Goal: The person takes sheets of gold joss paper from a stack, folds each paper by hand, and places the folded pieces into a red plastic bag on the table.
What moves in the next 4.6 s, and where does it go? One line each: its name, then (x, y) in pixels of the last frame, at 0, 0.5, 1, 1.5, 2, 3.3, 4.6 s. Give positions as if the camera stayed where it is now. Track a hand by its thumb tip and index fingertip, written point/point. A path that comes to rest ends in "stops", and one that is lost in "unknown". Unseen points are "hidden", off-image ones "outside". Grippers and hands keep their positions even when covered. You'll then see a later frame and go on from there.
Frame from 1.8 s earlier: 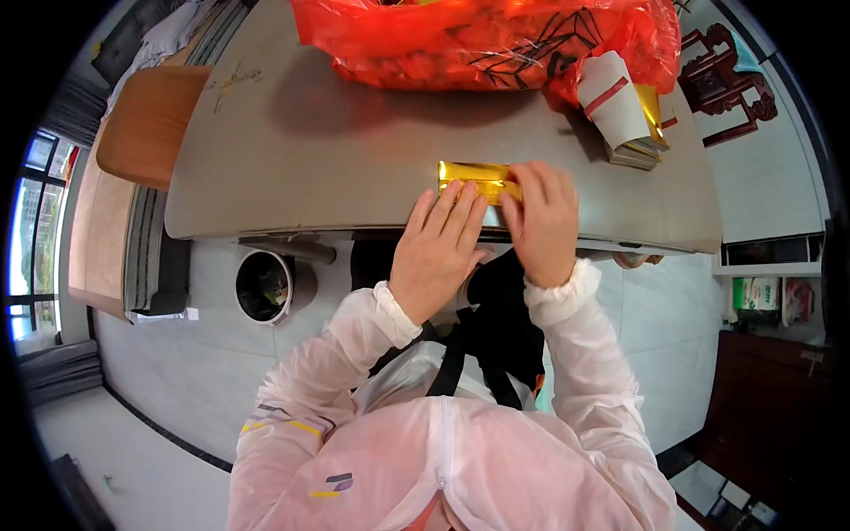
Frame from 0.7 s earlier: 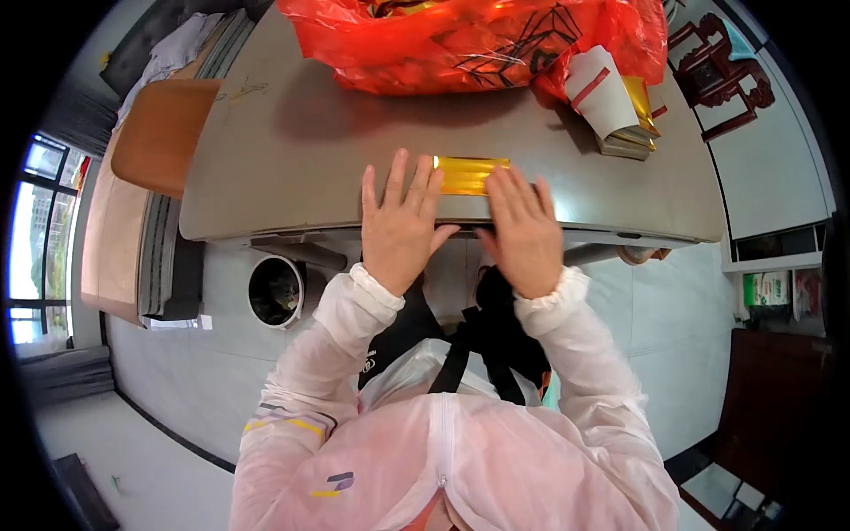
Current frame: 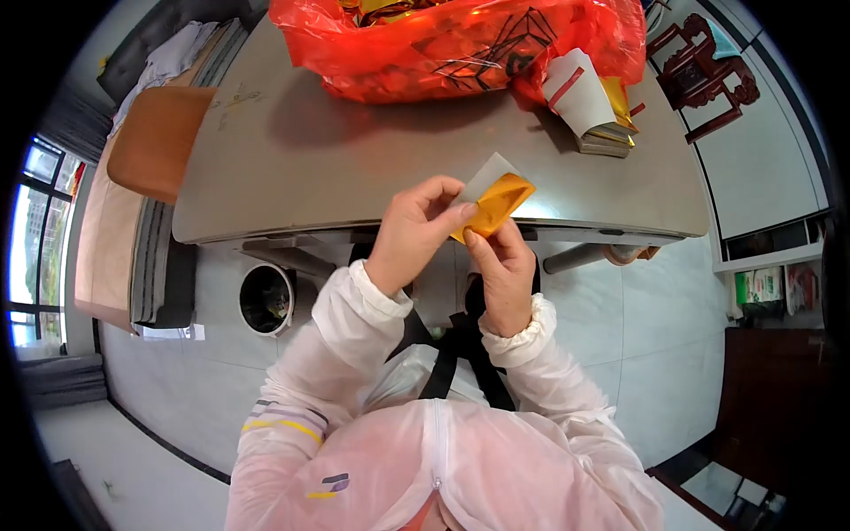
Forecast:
gold joss paper sheet: (493, 199) (461, 182) (442, 189) (437, 188) (439, 188) (443, 192) (445, 190)
left hand: (471, 210)/(473, 199) (438, 200)/(454, 173) (431, 231)/(448, 206) (427, 233)/(447, 209) (431, 236)/(456, 208) (452, 236)/(460, 205) (420, 206)/(412, 198)
right hand: (462, 241)/(465, 224) (470, 222)/(461, 188) (483, 214)/(475, 203) (469, 195)/(479, 188) (475, 194)/(486, 188) (479, 224)/(472, 189) (461, 236)/(437, 209)

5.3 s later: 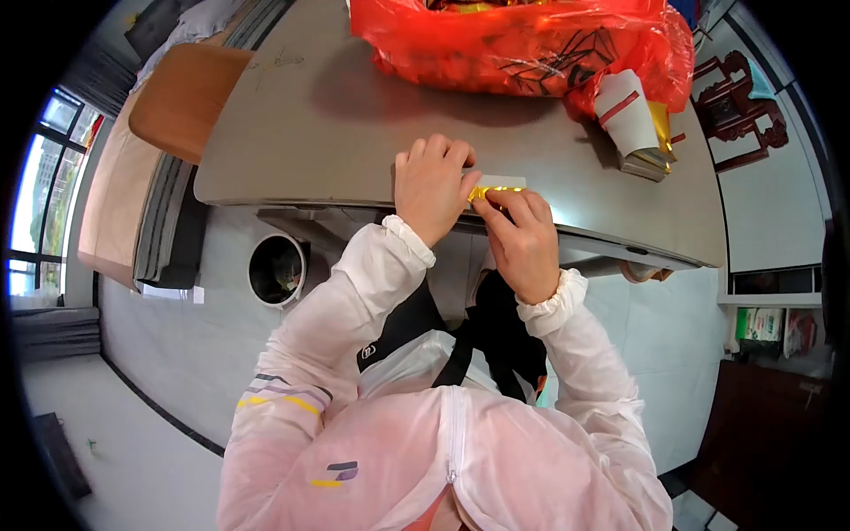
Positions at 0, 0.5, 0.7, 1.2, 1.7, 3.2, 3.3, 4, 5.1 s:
gold joss paper sheet: (491, 189) (481, 197) (481, 195) (484, 195) (495, 205) (501, 229) (500, 228) (492, 250) (488, 194)
left hand: (474, 177)/(466, 162) (465, 188)/(461, 169) (468, 185)/(468, 161) (471, 188)/(470, 173) (479, 223)/(487, 186) (483, 238)/(483, 210) (473, 233)/(480, 204) (477, 232)/(491, 217) (460, 184)/(470, 180)
right hand: (490, 223)/(480, 201) (492, 191)/(484, 177) (503, 188)/(498, 172) (501, 189)/(502, 177) (506, 223)/(502, 190) (519, 242)/(529, 246) (521, 241)/(530, 246) (513, 251)/(518, 258) (556, 206)/(551, 245)

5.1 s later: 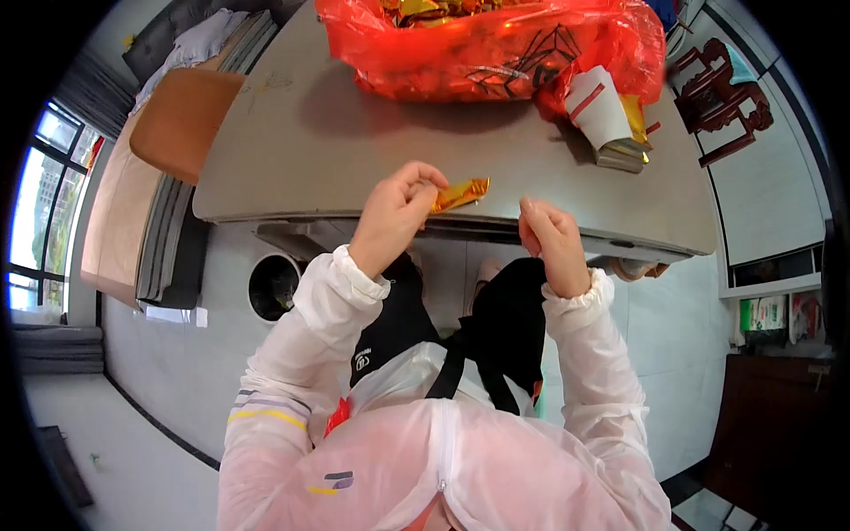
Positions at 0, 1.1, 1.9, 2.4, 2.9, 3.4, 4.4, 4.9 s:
gold joss paper sheet: hidden hidden (592, 144) (481, 182) (484, 173) (461, 184) (453, 167) (449, 167)
left hand: (432, 187)/(443, 183) (457, 209)/(470, 187) (469, 216)/(478, 182) (442, 224)/(449, 204) (459, 209)/(459, 199) (436, 194)/(436, 184) (455, 242)/(473, 191) (455, 241)/(475, 188)
right hand: (526, 200)/(526, 239) (609, 151)/(600, 127) (598, 170)/(601, 169) (497, 222)/(496, 207) (508, 207)/(507, 199) (489, 193)/(488, 189) (485, 188)/(482, 154) (485, 184)/(477, 158)

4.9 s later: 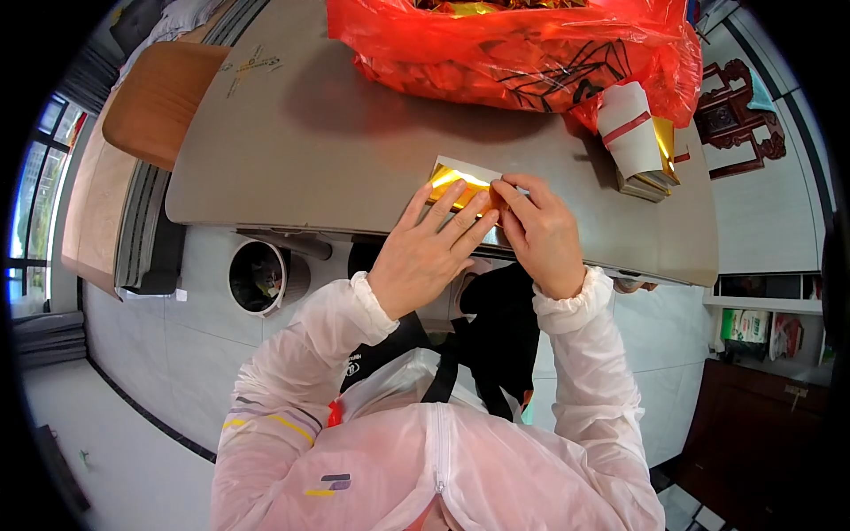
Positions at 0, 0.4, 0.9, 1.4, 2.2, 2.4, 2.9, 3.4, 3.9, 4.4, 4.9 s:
gold joss paper sheet: (464, 185) (465, 187) (469, 186) (468, 188) (460, 193) (464, 193) (461, 193) (459, 183) (458, 186) (460, 191) (468, 229)
left hand: (462, 266)/(492, 213) (451, 266)/(486, 227) (455, 263)/(487, 218) (456, 263)/(486, 221) (458, 256)/(483, 225) (458, 255)/(480, 226) (422, 247)/(439, 215) (459, 262)/(466, 202) (436, 249)/(437, 190) (444, 255)/(449, 199) (424, 260)/(420, 219)
right hand: (504, 209)/(499, 179) (506, 211)/(498, 184) (506, 210)/(497, 181) (501, 214)/(501, 184) (501, 217)/(501, 183) (499, 230)/(505, 187) (469, 264)/(468, 207) (485, 260)/(480, 203) (458, 262)/(456, 205) (493, 253)/(494, 208) (493, 254)/(497, 247)

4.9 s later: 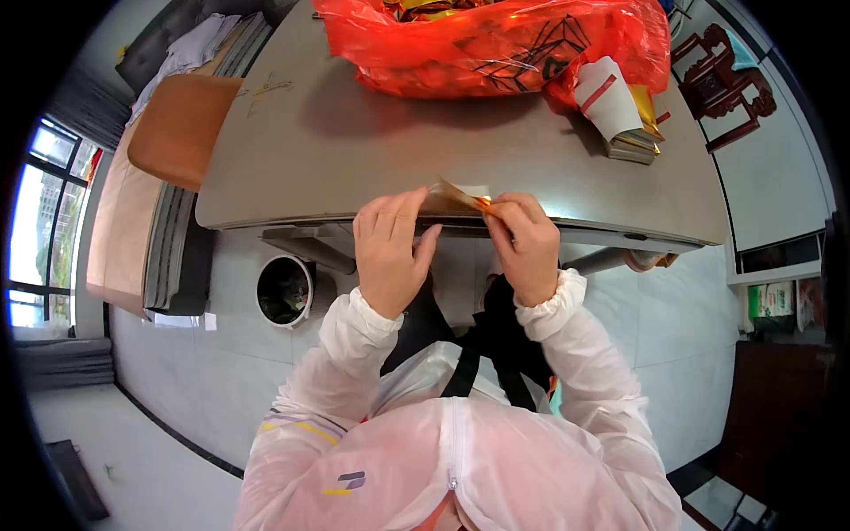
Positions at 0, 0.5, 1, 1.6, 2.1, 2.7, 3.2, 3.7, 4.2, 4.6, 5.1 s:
gold joss paper sheet: (465, 196) (480, 182) (471, 185) (470, 184) (473, 181) (475, 181) (475, 180) (467, 171) (469, 175) (459, 182) (467, 180)
left hand: (430, 230)/(420, 188) (461, 203)/(465, 184) (458, 214)/(455, 193) (458, 211)/(459, 182) (457, 190)/(457, 168) (456, 182)/(454, 166) (460, 180)/(458, 162) (472, 227)/(468, 176) (480, 227)/(478, 171) (450, 229)/(444, 173) (447, 230)/(440, 173)
right hand: (491, 217)/(493, 210) (480, 226)/(461, 224) (497, 217)/(493, 191) (496, 210)/(489, 187) (491, 193)/(492, 180) (493, 176)/(497, 174) (490, 178)/(498, 170) (484, 213)/(480, 175) (504, 224)/(495, 177) (471, 225)/(468, 172) (496, 228)/(496, 170)

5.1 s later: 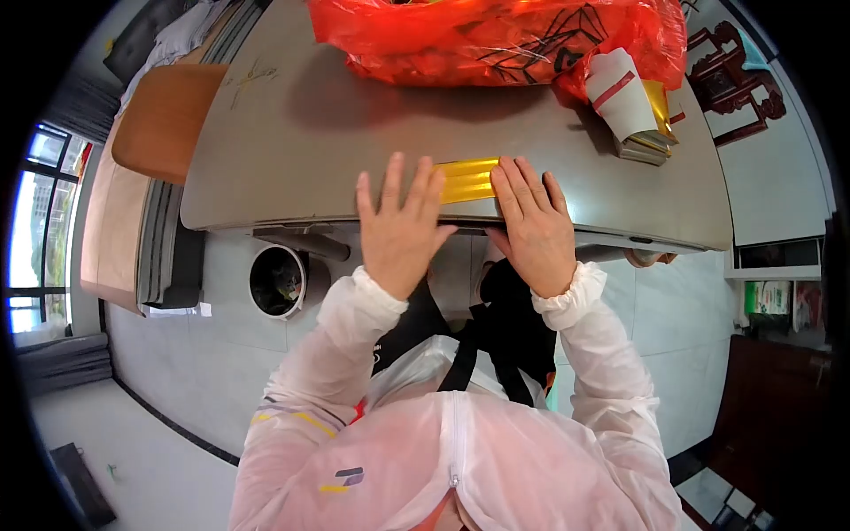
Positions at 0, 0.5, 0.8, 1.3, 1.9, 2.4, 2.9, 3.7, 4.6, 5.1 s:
gold joss paper sheet: (467, 179) (507, 206) (493, 207) (485, 190) (480, 179) (475, 178) (479, 178) (479, 175) (485, 179) (474, 183)
left hand: (445, 231)/(438, 172) (466, 227)/(453, 176) (487, 219)/(492, 197) (470, 232)/(485, 200) (467, 225)/(485, 191) (467, 227)/(496, 198) (462, 227)/(491, 200) (477, 225)/(499, 198) (478, 225)/(499, 197) (452, 239)/(467, 207)
right hand: (497, 230)/(500, 170) (489, 235)/(491, 221) (519, 248)/(518, 231) (508, 223)/(501, 201) (518, 201)/(513, 192) (510, 188)/(514, 182) (523, 196)/(518, 189) (516, 175)/(516, 165) (546, 202)/(522, 180) (503, 225)/(487, 191)

